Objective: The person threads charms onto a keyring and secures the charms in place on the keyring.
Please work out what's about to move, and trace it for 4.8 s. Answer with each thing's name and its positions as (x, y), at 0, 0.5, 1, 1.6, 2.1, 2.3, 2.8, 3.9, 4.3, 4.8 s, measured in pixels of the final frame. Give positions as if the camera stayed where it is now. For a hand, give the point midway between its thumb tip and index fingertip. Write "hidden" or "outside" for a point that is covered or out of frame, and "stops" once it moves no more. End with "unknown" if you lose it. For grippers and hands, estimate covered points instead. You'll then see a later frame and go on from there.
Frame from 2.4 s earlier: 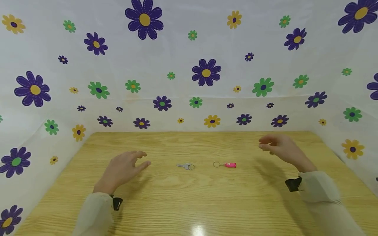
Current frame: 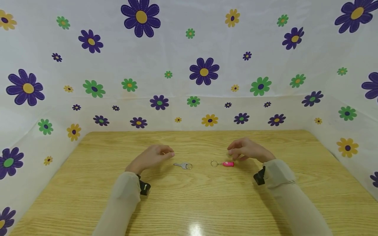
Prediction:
silver key with ring: (184, 166) (184, 166) (184, 166) (184, 166) (185, 166) (185, 166) (187, 166) (185, 162) (185, 159) (187, 155)
pink charm with keyring: (226, 164) (226, 164) (226, 164) (227, 165) (226, 164) (226, 164) (227, 164) (229, 161) (229, 159) (224, 156)
left hand: (175, 153) (177, 153) (182, 157) (184, 161) (185, 162) (185, 163) (187, 164) (185, 163) (187, 162) (191, 157)
right hand: (228, 151) (225, 154) (223, 158) (222, 161) (222, 162) (222, 162) (223, 163) (223, 159) (222, 158) (223, 152)

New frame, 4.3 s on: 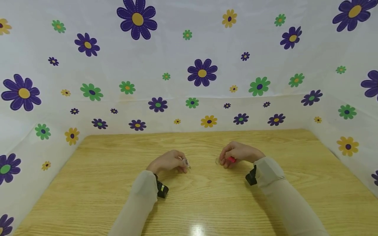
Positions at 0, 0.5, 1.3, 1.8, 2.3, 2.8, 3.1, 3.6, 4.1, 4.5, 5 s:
silver key with ring: (185, 161) (187, 157) (187, 159) (189, 161) (191, 160) (195, 160) stops
pink charm with keyring: (229, 160) (224, 158) (221, 158) (219, 158) (216, 158) (213, 158) (210, 159) stops
left hand: (187, 164) (190, 159) (192, 159) (193, 162) (195, 161) (198, 159) stops
right hand: (222, 159) (223, 154) (221, 153) (219, 153) (217, 153) (213, 156) (211, 156) (210, 157) stops

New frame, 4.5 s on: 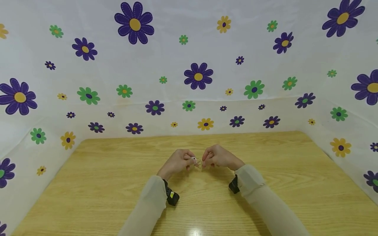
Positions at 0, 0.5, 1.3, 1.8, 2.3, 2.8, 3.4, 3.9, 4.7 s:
pink charm with keyring: (204, 162) (204, 162) (211, 160) (211, 161) (212, 159) (210, 162) (209, 160) (209, 161) (209, 163)

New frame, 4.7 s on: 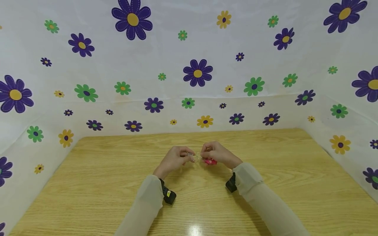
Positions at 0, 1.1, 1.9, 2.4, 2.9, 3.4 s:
right hand: (202, 155) (203, 153) (205, 151) (211, 153) (213, 153) (215, 154)

